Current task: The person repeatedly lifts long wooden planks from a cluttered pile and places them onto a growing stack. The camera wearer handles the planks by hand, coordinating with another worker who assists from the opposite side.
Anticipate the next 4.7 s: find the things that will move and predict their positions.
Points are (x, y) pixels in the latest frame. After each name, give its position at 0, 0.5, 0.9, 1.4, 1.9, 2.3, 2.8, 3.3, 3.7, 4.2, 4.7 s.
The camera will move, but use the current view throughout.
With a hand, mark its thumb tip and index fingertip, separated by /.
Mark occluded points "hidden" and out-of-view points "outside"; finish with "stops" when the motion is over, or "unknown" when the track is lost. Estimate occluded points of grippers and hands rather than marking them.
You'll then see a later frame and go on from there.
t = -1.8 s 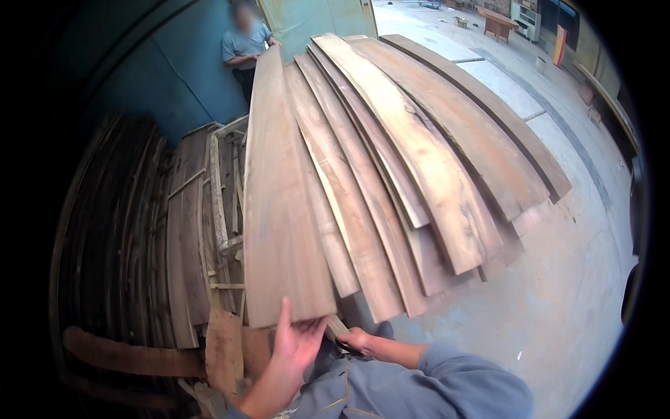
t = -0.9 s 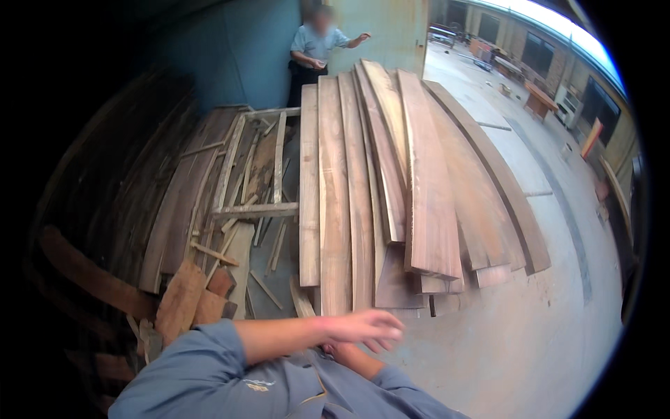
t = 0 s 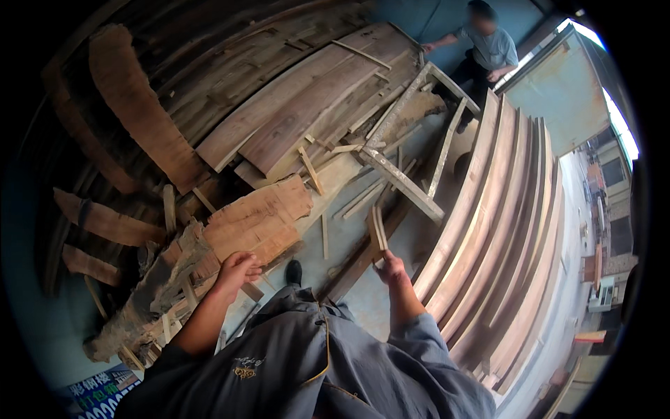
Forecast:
left hand: (253, 257)/(254, 257) (242, 248)/(245, 250) (261, 213)/(264, 213) (245, 162)/(239, 168) (252, 166)/(248, 179) (252, 153)/(249, 170) (248, 160)/(247, 171) (252, 161)/(248, 171) (248, 163)/(246, 172) (254, 165)/(249, 173) (255, 167)/(250, 176)
right hand: (381, 251)/(377, 250) (340, 288)/(346, 280) (373, 292)/(377, 282) (387, 291)/(387, 287) (391, 292)/(392, 294) (385, 286)/(386, 289) (385, 284)/(385, 284) (370, 283)/(369, 284) (364, 290)/(362, 294) (368, 281)/(367, 281) (369, 280)/(369, 281)

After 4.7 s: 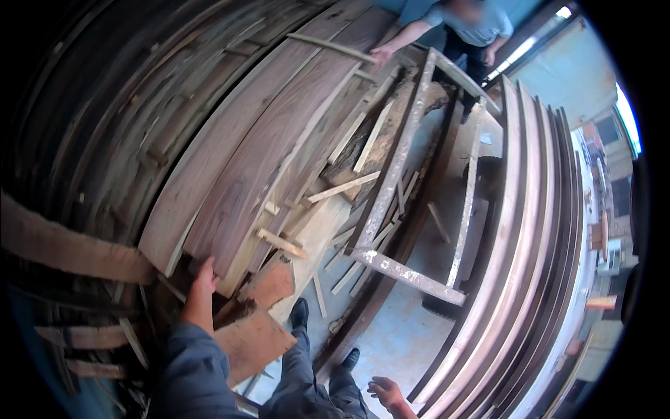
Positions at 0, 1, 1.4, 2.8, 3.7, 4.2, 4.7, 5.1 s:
long dark-grained wooden plank: (270, 141) (270, 141) (270, 141) (285, 138) (326, 138) (338, 155) (460, 239) (502, 276)
left hand: (212, 255)/(211, 260) (207, 255)/(213, 263) (202, 260)/(198, 271) (216, 265)/(217, 272) (191, 311)/(194, 307) (137, 359)/(160, 335) outside/(366, 413) outside
right hand: (372, 385)/(373, 379) (356, 382)/(357, 376) (356, 391)/(356, 385) (326, 323)/(329, 308) (226, 234)/(242, 246) (239, 313)/(248, 297) (446, 407)/(429, 396) outside

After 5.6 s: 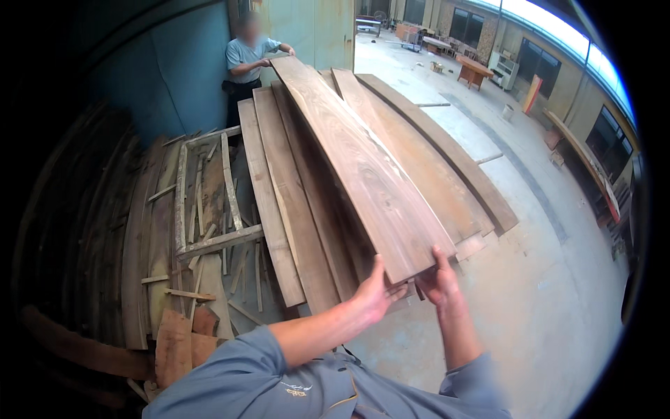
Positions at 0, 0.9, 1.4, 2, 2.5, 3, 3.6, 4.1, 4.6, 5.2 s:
long dark-grained wooden plank: (361, 168) (350, 136) stops
long light-brown plank with pale edge: (138, 236) (138, 236) (138, 236) (132, 270) (127, 262) (119, 238) (146, 223) (150, 222) (139, 224) (141, 233)
left hand: (381, 256)/(399, 268) (186, 317)/(184, 316) (135, 350)/(138, 355) (137, 347)/(145, 356) (129, 341)/(141, 351) (116, 318)/(128, 320) (166, 279)/(181, 284) (169, 279)/(184, 286) (154, 291)/(171, 297) (153, 307)/(172, 313)
right hand: (436, 248)/(421, 250) (416, 216)/(414, 215) (218, 286)/(222, 286) (257, 304)/(263, 303) (269, 311)/(279, 308) (249, 311)/(256, 309) (258, 313)/(263, 309) (272, 312)/(278, 311) (236, 301)/(241, 300) (235, 310)/(240, 309)

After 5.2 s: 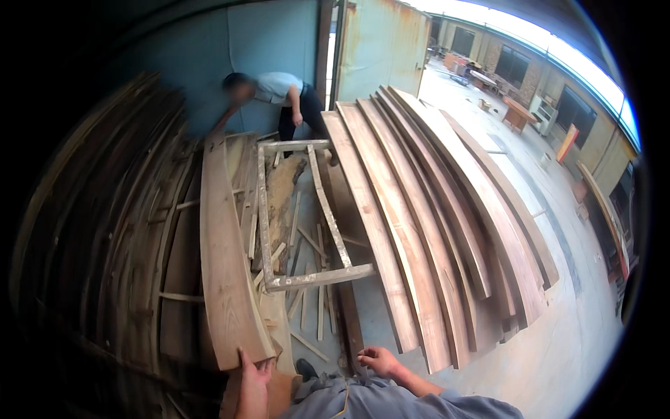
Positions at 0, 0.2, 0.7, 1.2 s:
long light-brown plank with pale edge: (224, 251) (230, 250) (267, 266) (274, 272)
left hand: (238, 347)/(255, 350) (243, 357)/(260, 358) (288, 372)/(302, 367) (303, 374)/(314, 370)
right hand: (360, 357)/(360, 356) (369, 365)/(370, 364) (403, 362)/(401, 361) (418, 350)/(414, 348)

